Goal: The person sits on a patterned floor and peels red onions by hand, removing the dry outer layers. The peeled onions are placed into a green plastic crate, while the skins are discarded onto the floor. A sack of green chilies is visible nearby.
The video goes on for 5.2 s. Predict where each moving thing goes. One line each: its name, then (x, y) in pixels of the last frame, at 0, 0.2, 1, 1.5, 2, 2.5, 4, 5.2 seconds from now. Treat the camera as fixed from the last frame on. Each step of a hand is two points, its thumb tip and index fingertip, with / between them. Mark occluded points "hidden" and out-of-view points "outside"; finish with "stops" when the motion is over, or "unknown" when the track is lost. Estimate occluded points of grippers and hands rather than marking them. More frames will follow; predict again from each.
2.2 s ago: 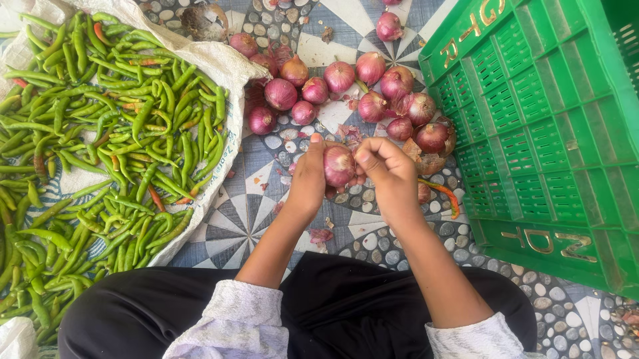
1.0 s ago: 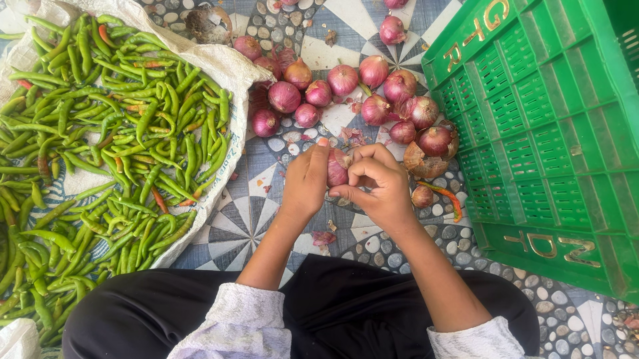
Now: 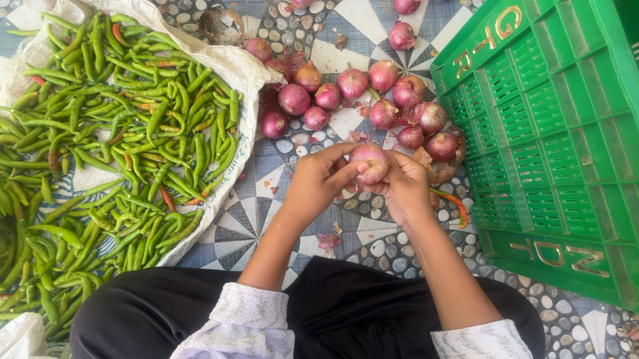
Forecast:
dark magenta onion: (274, 124) (274, 124) (274, 124) (274, 124) (274, 124) (274, 124) (274, 124) (352, 158)
left hand: (361, 168)/(361, 153) (348, 154)/(353, 152) (365, 177)/(359, 137) (366, 177)/(364, 138) (363, 177)/(361, 141) (363, 176)/(362, 142) (349, 153)/(349, 146) (358, 177)/(359, 145)
right hand: (384, 155)/(370, 153) (386, 157)/(370, 141) (383, 161)/(372, 135) (382, 169)/(369, 135) (381, 170)/(367, 137) (389, 166)/(367, 138) (375, 164)/(374, 137) (363, 170)/(364, 144)

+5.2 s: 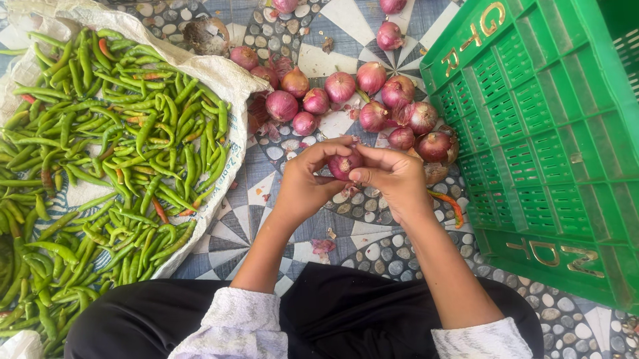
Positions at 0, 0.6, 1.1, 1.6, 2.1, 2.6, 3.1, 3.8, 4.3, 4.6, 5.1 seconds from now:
dark magenta onion: (344, 164) (351, 171) (359, 170) (365, 158) (348, 166) (344, 175) (353, 176) (370, 160) (342, 151) (350, 163) (335, 171)
left hand: (351, 183)/(350, 151) (330, 152)/(350, 165) (346, 161)/(354, 166) (352, 165)/(353, 152) (329, 153)/(347, 151) (331, 161)/(344, 160) (341, 157)/(352, 156) (363, 177)/(358, 142) (343, 158)/(329, 136) (329, 147)/(327, 157) (325, 142)/(329, 155)
right hand: (357, 175)/(358, 149) (343, 192)/(348, 146) (368, 157)/(363, 149) (359, 171)/(364, 135) (346, 176)/(345, 148) (348, 161)/(340, 156) (356, 153)/(351, 158) (387, 149)/(372, 144) (367, 178)/(371, 123) (354, 180)/(351, 143) (342, 178)/(343, 143)

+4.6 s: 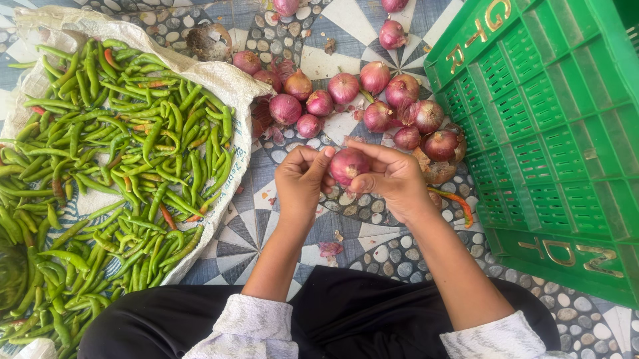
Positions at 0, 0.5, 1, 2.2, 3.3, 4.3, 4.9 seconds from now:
dark magenta onion: (349, 167) (334, 175) hidden hidden hidden hidden hidden
medium red onion: (377, 117) (377, 117) (377, 117) (354, 162) (353, 172) (360, 160) (348, 160)
left hand: (329, 150)/(327, 160) (324, 145)/(330, 158) (325, 149)/(325, 155) (343, 163)/(354, 149) (342, 162)/(346, 165) (347, 172)/(350, 146) (346, 164)/(340, 153)
right hand: (354, 183)/(350, 145) (342, 181)/(342, 145) outside/(573, 121) (360, 174)/(362, 161) (391, 152)/(384, 162) (380, 166)/(372, 141) (363, 169)/(369, 155)

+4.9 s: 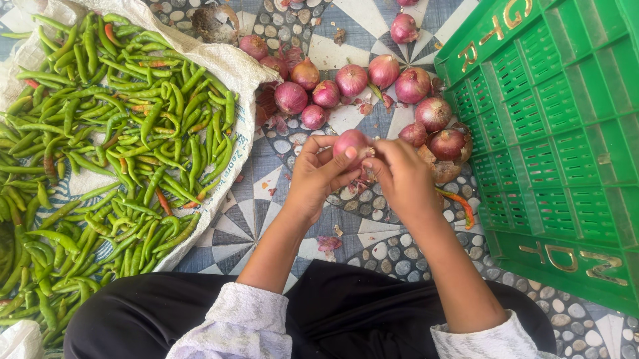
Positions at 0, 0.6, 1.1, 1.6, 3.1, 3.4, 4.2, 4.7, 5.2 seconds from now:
medium red onion: (351, 150) (368, 159) (326, 160) (343, 170) (345, 167) (326, 143) (356, 170) (354, 164) (351, 151)
left hand: (350, 153)/(343, 143) (375, 173)/(355, 149) (309, 134)/(333, 149) (330, 150)/(346, 150) (361, 168)/(343, 144) (325, 132)/(309, 125) (357, 161)/(361, 149) (348, 151)/(351, 140) (362, 170)/(349, 124)
right hand: (368, 159)/(374, 145) (395, 159)/(394, 178) (384, 152)/(389, 121) (366, 162)/(359, 154) (358, 168)/(356, 171) (352, 173)/(353, 187) (365, 174)/(360, 156) (372, 154)/(362, 161) (379, 144)/(366, 141)

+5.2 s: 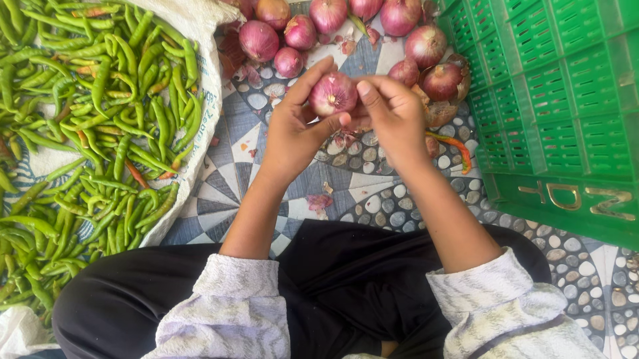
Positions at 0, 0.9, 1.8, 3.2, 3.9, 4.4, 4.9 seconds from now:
medium red onion: (333, 96) (355, 96) (314, 81) (347, 98) (349, 97) (394, 79) hidden
left hand: (347, 118)/(329, 61) (358, 114)/(342, 69) (323, 98)/(311, 83) (336, 102)/(328, 78) (356, 123)/(338, 73) (323, 123)/(308, 93) (309, 122)/(293, 96)
right hand: (366, 85)/(350, 83) (390, 81)/(361, 64) (377, 103)/(434, 38) (354, 102)/(349, 72) (365, 83)/(375, 83) (396, 81)/(396, 51) (335, 82)/(332, 72)

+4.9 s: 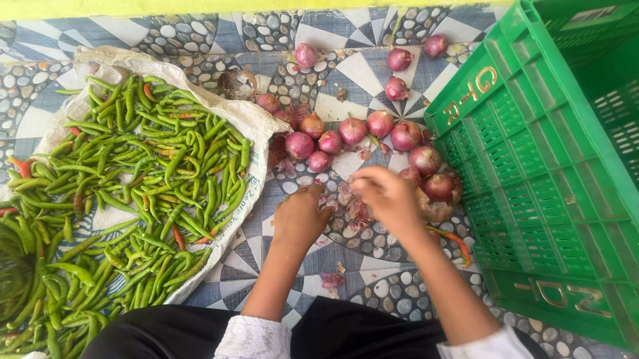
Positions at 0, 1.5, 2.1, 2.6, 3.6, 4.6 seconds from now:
small pink-red onion: (318, 162) (343, 195) (345, 203) (350, 203) (346, 188) (354, 191)
left hand: (331, 210)/(322, 189) (345, 198)/(342, 179) (354, 204)/(343, 192) (337, 192)/(349, 198) (343, 191)/(339, 175) (342, 192)/(344, 174)
right hand: (355, 183)/(353, 176) (365, 202)/(363, 192) (352, 225)/(356, 218) (379, 202)/(379, 212) (362, 197)/(362, 195) (374, 191)/(371, 187)

